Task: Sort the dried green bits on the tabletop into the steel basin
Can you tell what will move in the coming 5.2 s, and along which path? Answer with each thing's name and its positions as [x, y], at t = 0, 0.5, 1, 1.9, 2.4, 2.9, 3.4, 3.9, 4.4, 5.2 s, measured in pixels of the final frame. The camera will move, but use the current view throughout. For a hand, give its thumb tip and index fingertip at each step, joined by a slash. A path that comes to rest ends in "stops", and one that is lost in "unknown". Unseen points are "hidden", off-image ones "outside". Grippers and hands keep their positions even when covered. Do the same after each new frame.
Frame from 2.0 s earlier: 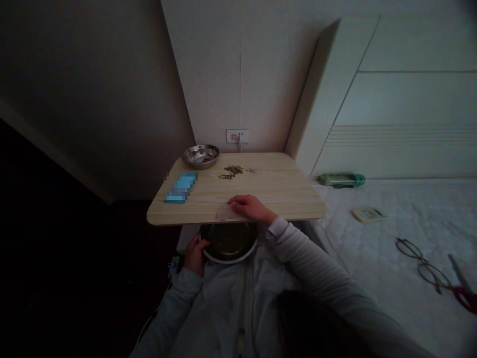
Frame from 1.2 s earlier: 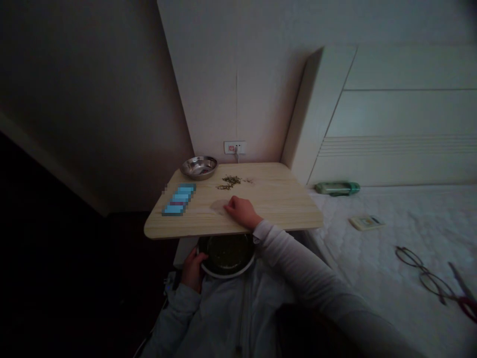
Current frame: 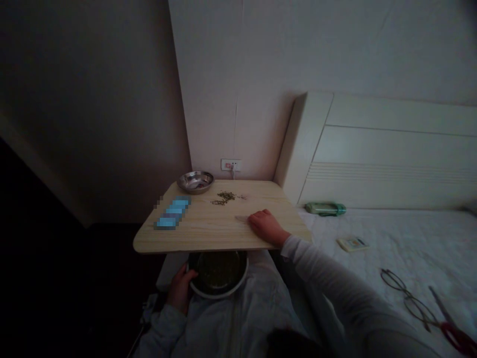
clear plastic semicircular scraper: [242, 219] [246, 205] [245, 202] [244, 208] [244, 210] [246, 208] [246, 208] [228, 201] stops
dark round basin with pale rim: [218, 272] [219, 274] [218, 275] [222, 277] [225, 279] [222, 282] [220, 286] [218, 279] [216, 274] [215, 272]
right hand: [251, 222]/[252, 223] [255, 209]/[254, 210] [253, 207]/[252, 208] [251, 213]/[249, 213] [252, 215]/[250, 215] [253, 214]/[251, 213] [252, 213]/[250, 212] [232, 202]/[229, 201] stops

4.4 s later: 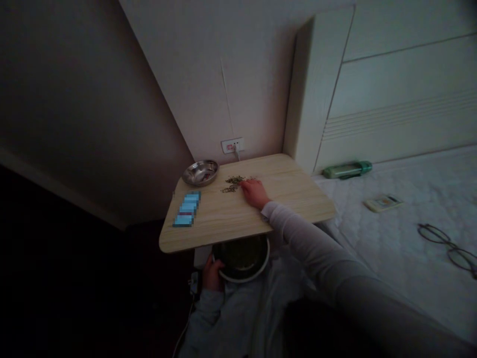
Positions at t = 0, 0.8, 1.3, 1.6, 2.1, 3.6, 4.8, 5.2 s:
clear plastic semicircular scraper: [238, 186] [237, 189] [233, 192] [232, 194] [237, 190] [235, 198] [229, 202] [229, 205]
right hand: [243, 188]/[238, 185] [242, 190]/[238, 187] [240, 194]/[235, 192] [240, 196]/[235, 192] [244, 189]/[241, 185] [244, 196]/[239, 194] [237, 200]/[234, 197] [237, 202]/[234, 200]

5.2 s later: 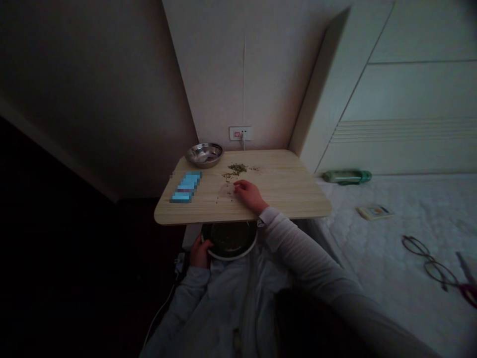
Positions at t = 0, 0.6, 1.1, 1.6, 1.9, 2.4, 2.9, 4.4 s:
clear plastic semicircular scraper: [228, 189] [219, 190] [209, 197] [214, 207] [219, 188] [225, 196] [220, 202] [238, 185]
right hand: [237, 188]/[233, 186] [227, 189]/[225, 186] [219, 193]/[213, 192] [224, 199]/[220, 200] [233, 191]/[226, 188] [237, 196]/[232, 191] [230, 201]/[225, 196] [248, 187]/[244, 181]

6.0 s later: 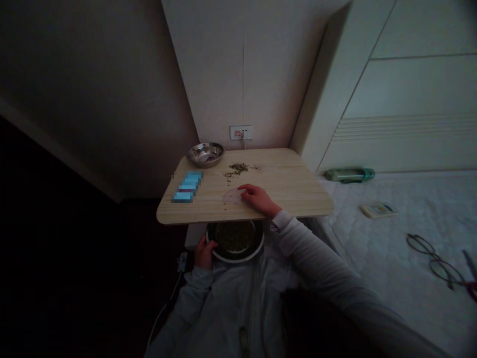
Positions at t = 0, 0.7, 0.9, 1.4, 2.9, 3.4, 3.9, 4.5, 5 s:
clear plastic semicircular scraper: [233, 197] [228, 211] [231, 201] [232, 202] [240, 191] [239, 193] [236, 199] [234, 206] [231, 213]
right hand: [243, 195]/[238, 190] [239, 206]/[232, 202] [242, 201]/[235, 196] [242, 199]/[237, 195] [251, 191]/[246, 186] [250, 193]/[244, 188] [247, 197]/[242, 193] [246, 204]/[240, 199] [243, 210]/[239, 205]

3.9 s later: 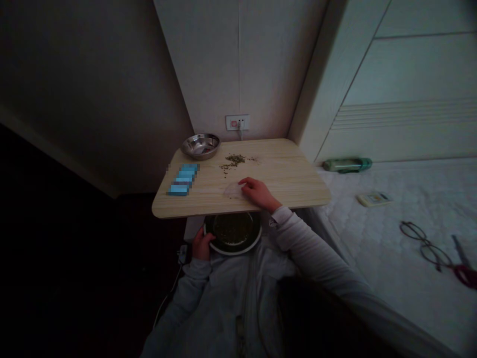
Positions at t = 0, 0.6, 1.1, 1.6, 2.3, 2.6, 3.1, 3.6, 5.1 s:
clear plastic semicircular scraper: [233, 191] [231, 198] [228, 205] [226, 192] [253, 165] [253, 160] [252, 160] [234, 163] [227, 184]
right hand: [244, 189]/[239, 185] [243, 196]/[237, 192] [240, 202]/[236, 198] [235, 194]/[236, 192] [259, 165]/[261, 165] [259, 161]/[260, 160] [257, 161]/[260, 158] [236, 168]/[237, 167] [238, 190]/[235, 188]

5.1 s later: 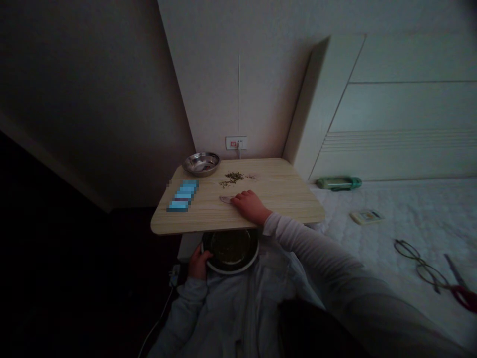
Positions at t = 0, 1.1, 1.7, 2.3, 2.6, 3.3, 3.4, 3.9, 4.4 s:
clear plastic semicircular scraper: [226, 200] [226, 210] [221, 194] [221, 208] [224, 210] [233, 200] [233, 201] [232, 204] [232, 205]
right hand: [237, 206]/[234, 204] [238, 218]/[234, 215] [231, 199]/[227, 197] [233, 212]/[229, 209] [236, 214]/[232, 212] [244, 199]/[239, 195] [244, 201]/[238, 196] stops

